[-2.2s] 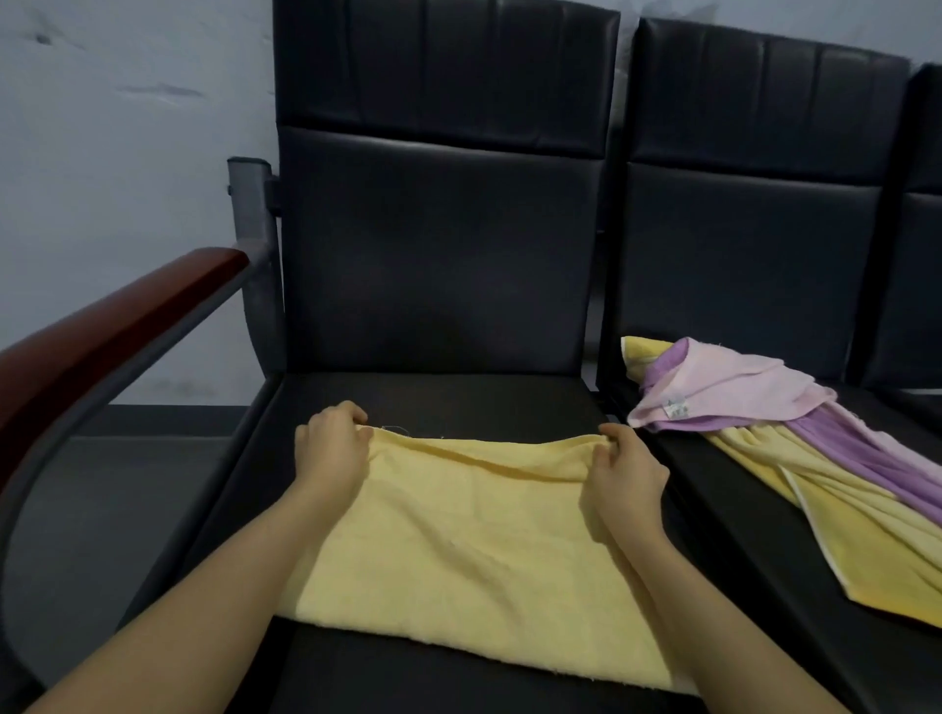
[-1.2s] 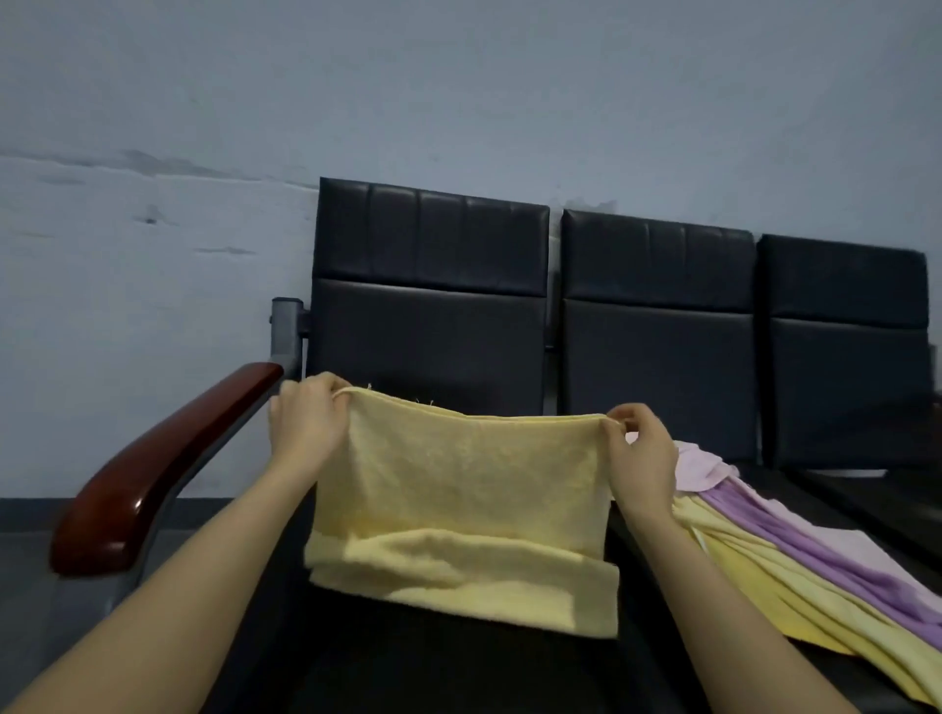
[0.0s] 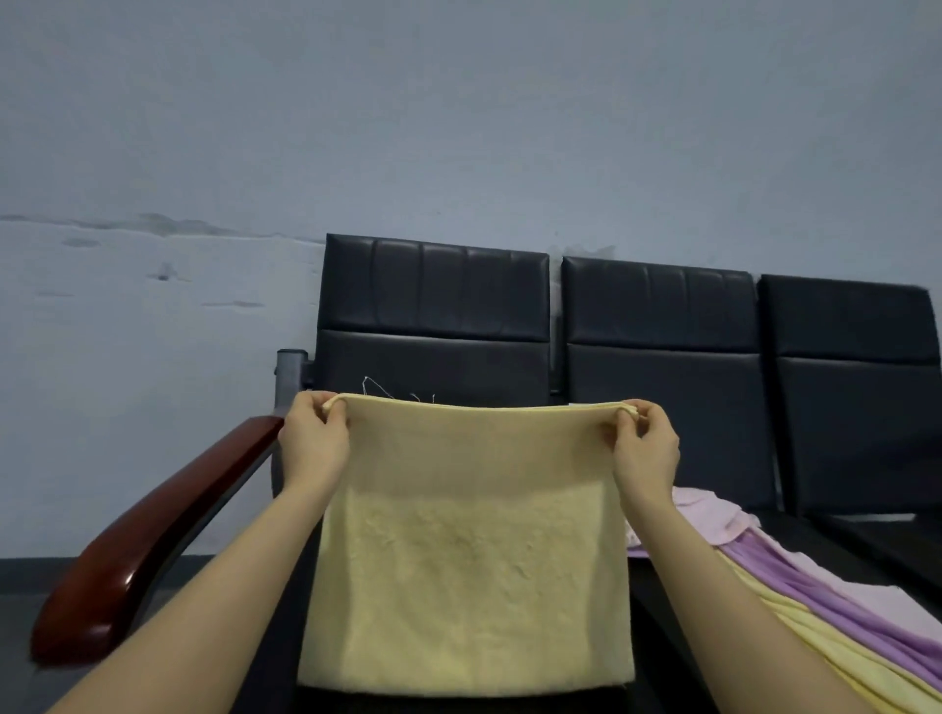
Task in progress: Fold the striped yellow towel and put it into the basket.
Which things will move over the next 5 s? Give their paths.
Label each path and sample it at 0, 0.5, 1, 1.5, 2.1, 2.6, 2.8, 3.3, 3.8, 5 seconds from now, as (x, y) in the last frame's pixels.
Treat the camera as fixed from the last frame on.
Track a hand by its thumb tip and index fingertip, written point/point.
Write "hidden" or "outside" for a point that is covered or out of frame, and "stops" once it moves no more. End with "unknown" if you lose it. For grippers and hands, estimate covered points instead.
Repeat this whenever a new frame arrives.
pale yellow towel: (471, 542) (457, 482) (446, 653) (447, 641) (452, 648) (445, 663) (442, 702) outside outside (501, 708)
left hand: (333, 399)/(336, 399) (315, 427)/(317, 424) (295, 563)/(306, 561) (319, 551)/(325, 535) (395, 566)/(395, 554) (425, 645)/(419, 600) (417, 688)/(412, 632) (301, 683)/(292, 654) (316, 619)/(326, 579) (485, 640)/(480, 647)
right hand: (628, 412)/(620, 405) (608, 423)/(601, 413) (589, 557)/(578, 553) (577, 561)/(567, 556) (566, 590)/(559, 583) (482, 637)/(484, 600) (482, 673)/(481, 631) (424, 682)/(415, 656) (371, 694)/(372, 649) (547, 631)/(536, 592)

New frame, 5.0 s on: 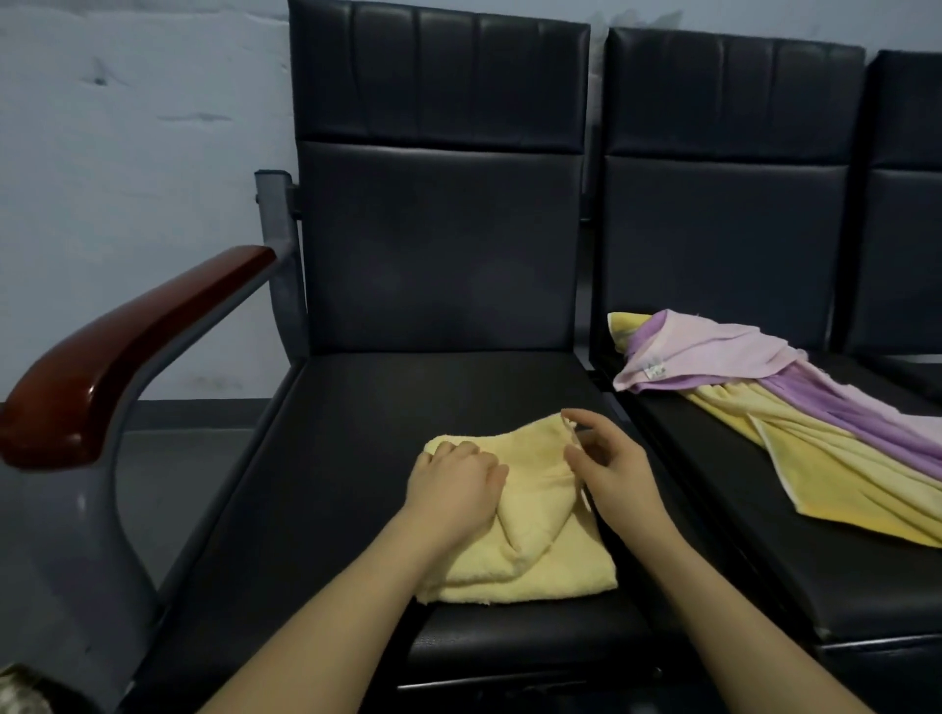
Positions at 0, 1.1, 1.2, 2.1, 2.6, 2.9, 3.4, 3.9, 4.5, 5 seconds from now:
pale yellow towel: (518, 518) (489, 492) (491, 494) (491, 496) (495, 490) (492, 475) (493, 440) (498, 445) (483, 484) (481, 485)
left hand: (502, 460)/(497, 468) (491, 551)/(491, 490) (486, 553)/(490, 512) (444, 562)/(446, 521) (425, 514)/(439, 480) (421, 450)/(417, 407) (428, 385)/(406, 361) (479, 439)/(483, 414) (456, 442)/(463, 427) (438, 448)/(435, 426)
right hand: (569, 452)/(558, 416) (526, 480)/(523, 453) (530, 513)/(526, 482) (565, 543)/(557, 529) (575, 536)/(566, 523) (569, 477)/(559, 466) (558, 411)/(555, 402) (516, 421)/(506, 400) (529, 448)/(517, 468) (525, 470)/(526, 440)

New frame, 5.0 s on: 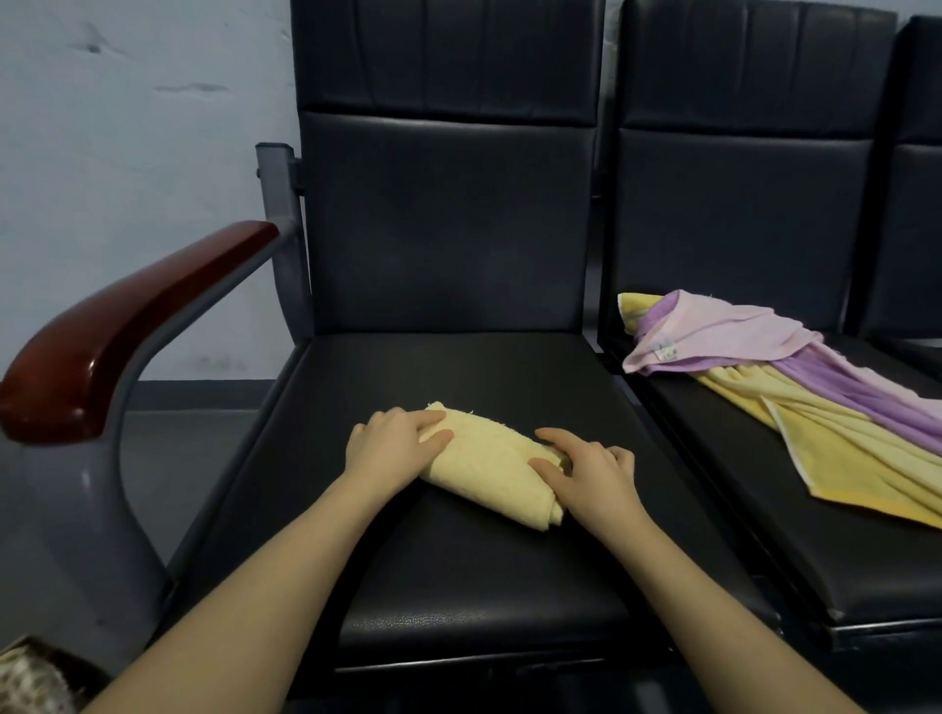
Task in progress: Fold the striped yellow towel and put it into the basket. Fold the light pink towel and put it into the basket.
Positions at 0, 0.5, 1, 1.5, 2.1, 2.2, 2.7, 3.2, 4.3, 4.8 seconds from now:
pale yellow towel: (490, 465) (484, 475) (415, 456) outside outside outside outside outside hidden hidden
light pink towel: (732, 331) (732, 331) (732, 331) (732, 331) (732, 331) (732, 331) (732, 331) (732, 331) (732, 331) (755, 328)
left hand: (446, 427)/(443, 405) (441, 421)/(442, 396) (352, 373)/(357, 336) outside outside outside outside outside (665, 364)/(663, 347) (726, 337)/(717, 317)
right hand: (535, 450)/(535, 420) (526, 471)/(507, 438) (469, 435)/(452, 404) (1, 555)/outside outside outside outside outside (723, 374)/(713, 369) (744, 339)/(748, 319)

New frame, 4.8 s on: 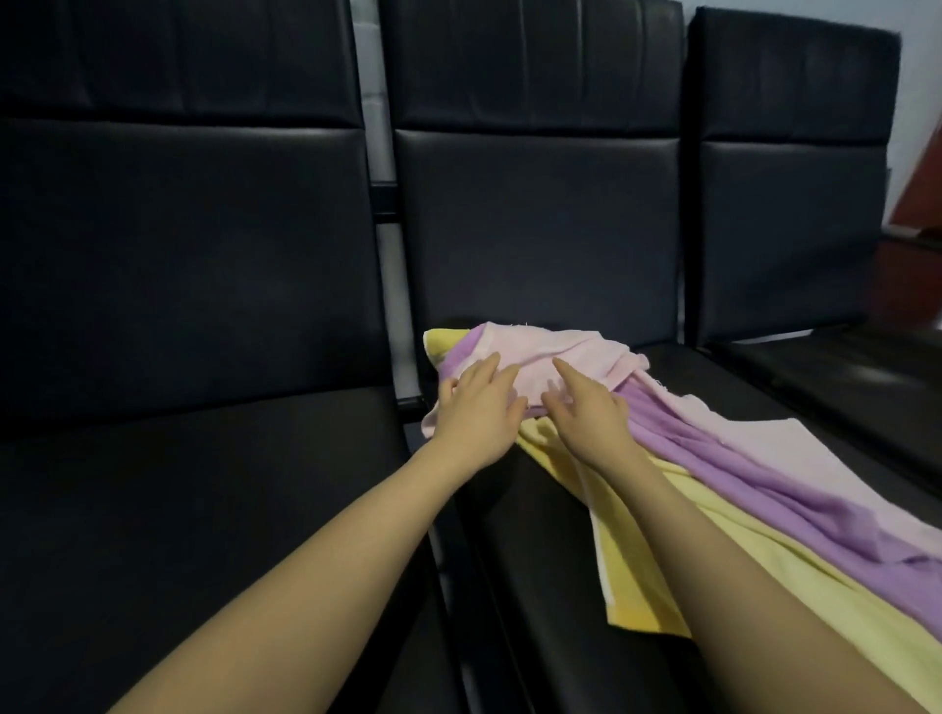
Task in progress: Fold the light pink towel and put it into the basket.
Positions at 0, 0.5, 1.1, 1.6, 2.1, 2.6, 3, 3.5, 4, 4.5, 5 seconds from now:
light pink towel: (567, 365) (560, 368) (590, 388) (587, 427) (593, 438) (589, 388) (391, 404) outside outside (45, 700) outside
left hand: (520, 389)/(516, 360) (509, 388)/(507, 366) (574, 389)/(592, 383) (539, 416)/(524, 436) (571, 419)/(572, 396) (553, 247)/(558, 238) (261, 130)/(291, 119) outside (104, 673)/(166, 618) (54, 588)/(103, 559) (64, 605)/(110, 589)
right hand: (548, 384)/(556, 356) (552, 394)/(550, 403) (620, 402)/(608, 398) (632, 408)/(622, 402) (639, 400)/(622, 390) (702, 278)/(682, 262) (563, 153)/(532, 130) outside (219, 651)/(243, 586) (166, 586)/(181, 553) (135, 625)/(139, 610)

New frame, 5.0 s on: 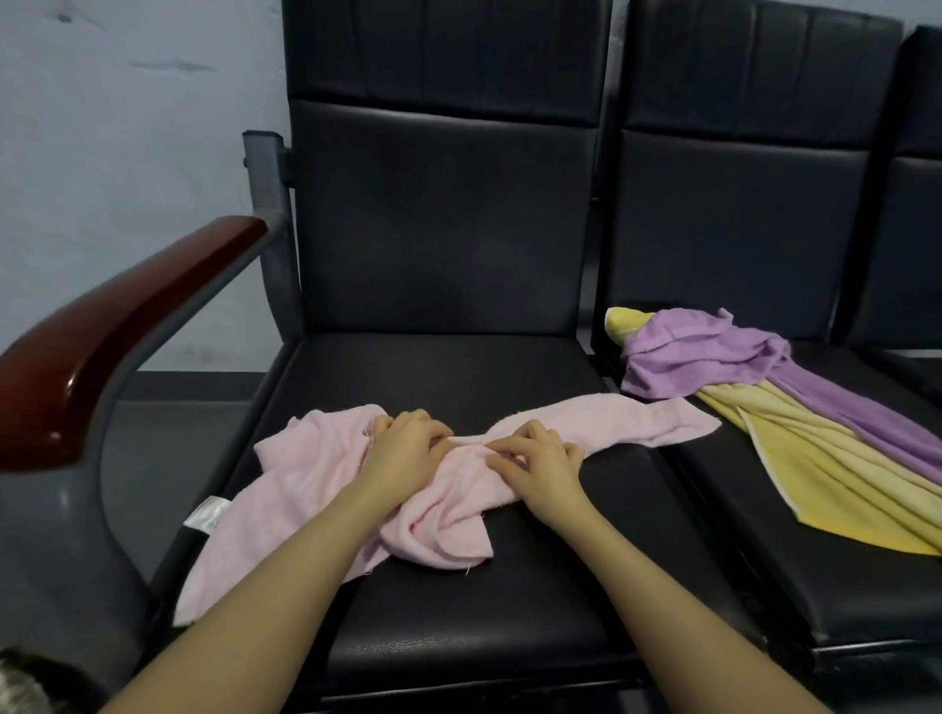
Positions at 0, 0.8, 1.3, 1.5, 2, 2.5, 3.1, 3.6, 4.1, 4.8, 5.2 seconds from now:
light pink towel: (442, 483) (448, 493) (442, 510) (449, 507) (466, 379) (500, 415) (490, 456) (484, 465) (495, 414) (495, 390) (486, 470)
left hand: (449, 430)/(459, 429) (491, 311)/(512, 298) (479, 417)/(504, 417) (457, 382)/(488, 374) (410, 137)/(422, 91) (379, 152)/(375, 113) (352, 273)/(340, 236) (316, 294)/(324, 293) (344, 200)/(353, 200) (355, 272)/(362, 270) (406, 402)/(403, 394)
right hand: (492, 449)/(483, 444) (567, 332)/(552, 329) (538, 504)/(547, 479) (567, 455)/(556, 434) (646, 195)/(660, 133) (698, 171)/(684, 157) (663, 281)/(645, 271) (657, 308)/(641, 307) (678, 208)/(665, 209) (647, 273)/(640, 262) (588, 396)/(581, 394)

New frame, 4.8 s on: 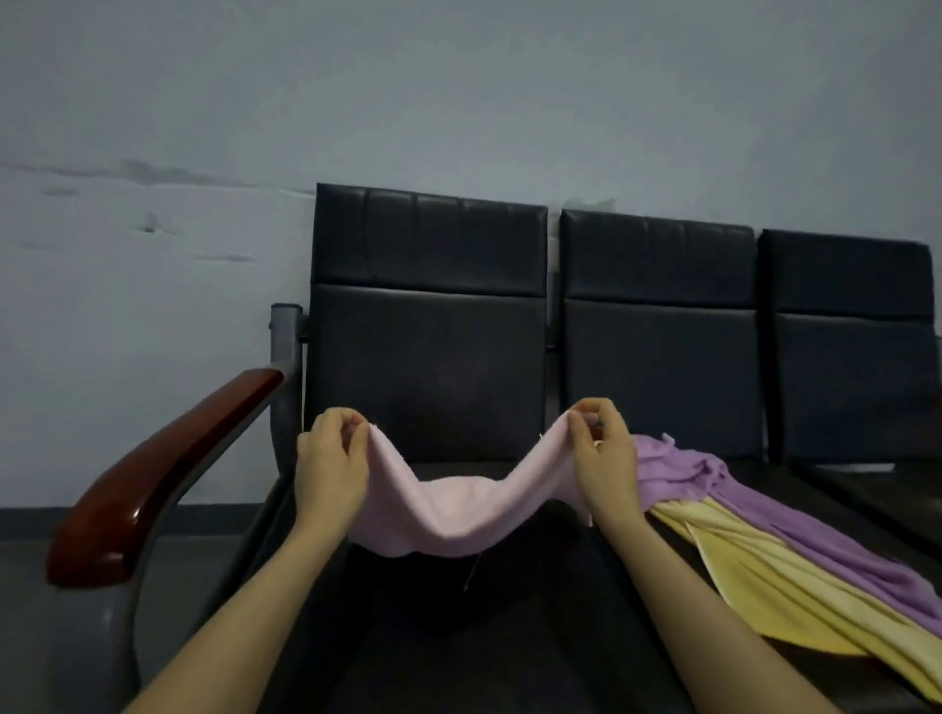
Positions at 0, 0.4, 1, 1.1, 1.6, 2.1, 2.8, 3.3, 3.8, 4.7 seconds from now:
light pink towel: (464, 512) (461, 588) (449, 615) (449, 623) (461, 630) (454, 640) (448, 610) (434, 628) (435, 638) (437, 644)
left hand: (360, 423)/(365, 422) (393, 526)/(390, 520) (419, 597)/(400, 584) (415, 600)/(394, 603) (418, 506)/(424, 508) (412, 512)/(409, 505) (351, 484)/(348, 460) (332, 514)/(339, 498) (360, 521)/(363, 523) (375, 560)/(379, 556)
right hand: (572, 418)/(565, 411) (544, 517)/(538, 515) (494, 594)/(489, 578) (490, 596)/(485, 590) (578, 535)/(571, 530) (568, 542)/(565, 535) (549, 500)/(536, 474) (499, 519)/(502, 517) (498, 502)/(492, 498) (463, 554)/(459, 534)

